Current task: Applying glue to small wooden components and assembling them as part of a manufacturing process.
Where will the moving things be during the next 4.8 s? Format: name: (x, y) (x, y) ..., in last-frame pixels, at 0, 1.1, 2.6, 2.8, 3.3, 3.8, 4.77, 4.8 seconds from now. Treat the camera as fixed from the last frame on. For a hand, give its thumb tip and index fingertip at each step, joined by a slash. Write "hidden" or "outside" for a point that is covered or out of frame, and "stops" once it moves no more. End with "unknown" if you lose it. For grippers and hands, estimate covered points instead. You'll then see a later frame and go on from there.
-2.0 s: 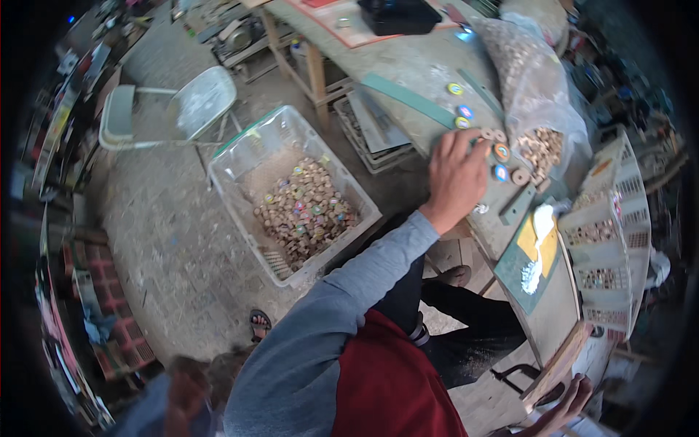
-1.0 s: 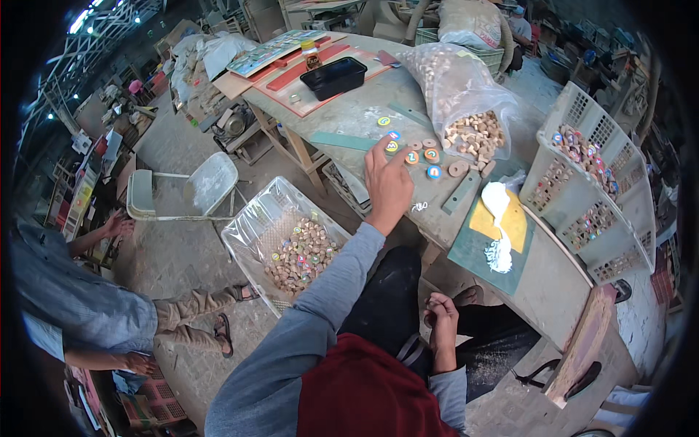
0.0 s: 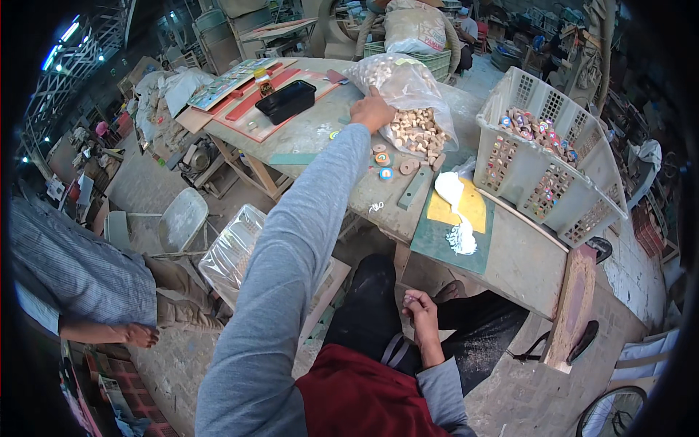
clear plastic bag of wooden pieces: (407, 104) (401, 96) (389, 98) stops
left hand: (389, 112)/(371, 92) (360, 80)/(358, 81) (395, 153)/(399, 149) (401, 162)/(407, 157) (436, 205)/(444, 200) (365, 188)/(367, 183) (386, 177)/(380, 166) (384, 176)/(378, 165)

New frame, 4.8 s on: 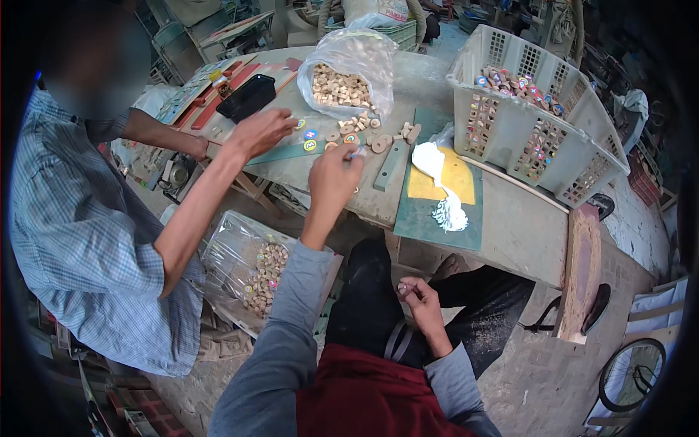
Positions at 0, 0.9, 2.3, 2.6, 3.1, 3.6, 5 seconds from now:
small wooden piece with pink sticker: (402, 288) (402, 289) (398, 288) (399, 290) (401, 289) (417, 284) (419, 292)
left hand: (359, 158)/(351, 148) (331, 150)/(338, 146) (417, 221)/(434, 214) (404, 176)/(406, 167) (337, 166)/(336, 164) (390, 274)/(393, 271) (333, 309)/(330, 310)
right hand: (402, 291)/(401, 281) (402, 292)/(400, 283) (398, 291)/(397, 283) (400, 294)/(398, 285) (400, 292)/(399, 283) (422, 287)/(416, 275) (428, 290)/(420, 289)

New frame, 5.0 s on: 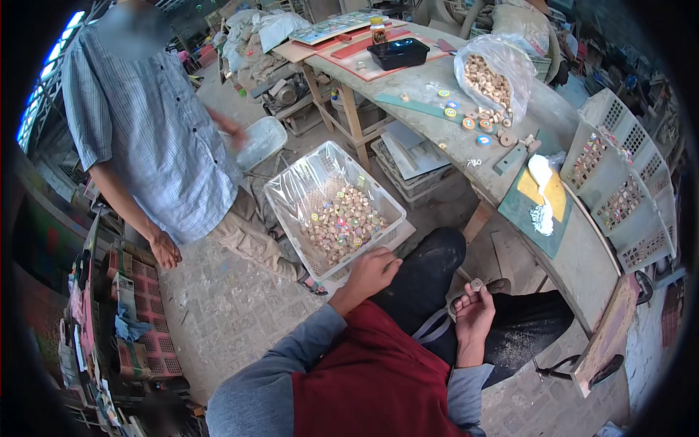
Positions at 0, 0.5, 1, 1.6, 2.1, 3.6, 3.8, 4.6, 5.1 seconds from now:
long flat green strip: (416, 106) (416, 106) (416, 106) (416, 106) (416, 106) (421, 103) (420, 103) (416, 105) (450, 114)
small wooden piece with pink sticker: (476, 285) (482, 288) (477, 292) (457, 301) (473, 298) (469, 294) stops
left hand: (398, 262)/(394, 263) (395, 107)/(399, 99) (367, 227)/(363, 219) (384, 188)/(385, 183) (405, 105)/(399, 86) (482, 141)/(489, 124) (484, 139)/(493, 126) (469, 121)/(475, 113) (463, 104)/(465, 93)
right hand: (485, 287)/(478, 283) (491, 290)/(484, 287) (486, 296)/(478, 292) (466, 303)/(457, 293) (482, 302)/(475, 291) (476, 297)/(471, 290) stops

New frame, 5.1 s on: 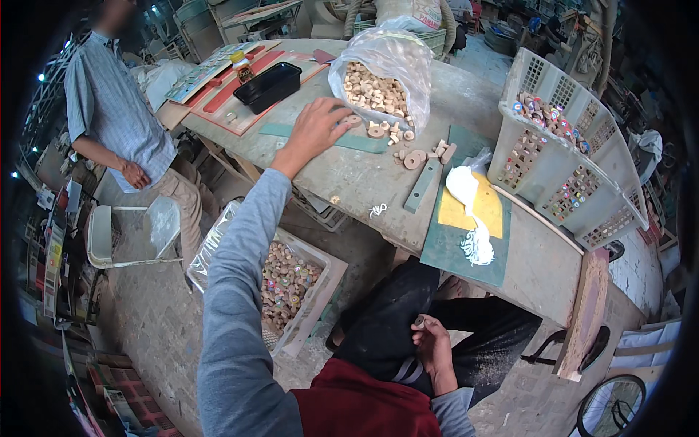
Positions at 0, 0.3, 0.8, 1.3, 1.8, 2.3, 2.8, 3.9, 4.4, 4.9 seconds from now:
green board with glue and yellow sheet: (471, 211) (471, 211) (471, 211) (471, 211) (469, 209) (460, 223) (434, 230) (376, 195) (311, 223) (241, 192)
long flat green strip: (339, 140) (318, 128) stops
left hand: (349, 126)/(349, 112) (369, 124)/(363, 107) (445, 199)/(434, 196) (422, 245)/(422, 268) (430, 244)/(436, 255) (408, 253)/(421, 259) (371, 257)/(385, 263) (297, 219)/(311, 224) (238, 264)/(253, 265) (197, 238)/(207, 235)

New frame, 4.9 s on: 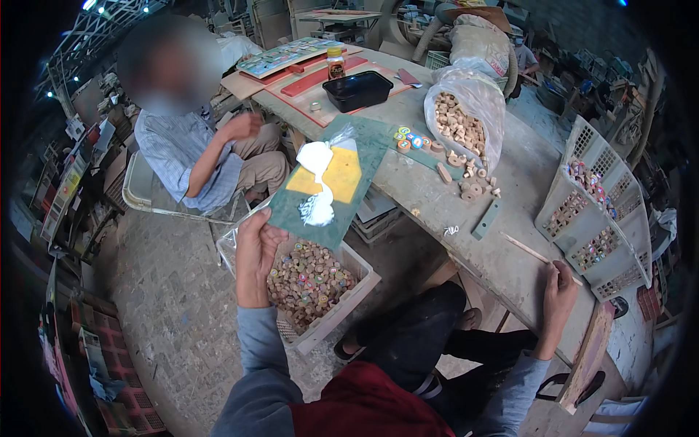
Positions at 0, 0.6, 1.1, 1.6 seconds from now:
green board with glue and yellow sheet: (325, 180) (336, 166) (336, 165) (335, 152)
left hand: (263, 211)/(273, 211) (284, 194)/(294, 195) (284, 196)/(295, 197) (290, 181)/(301, 182)

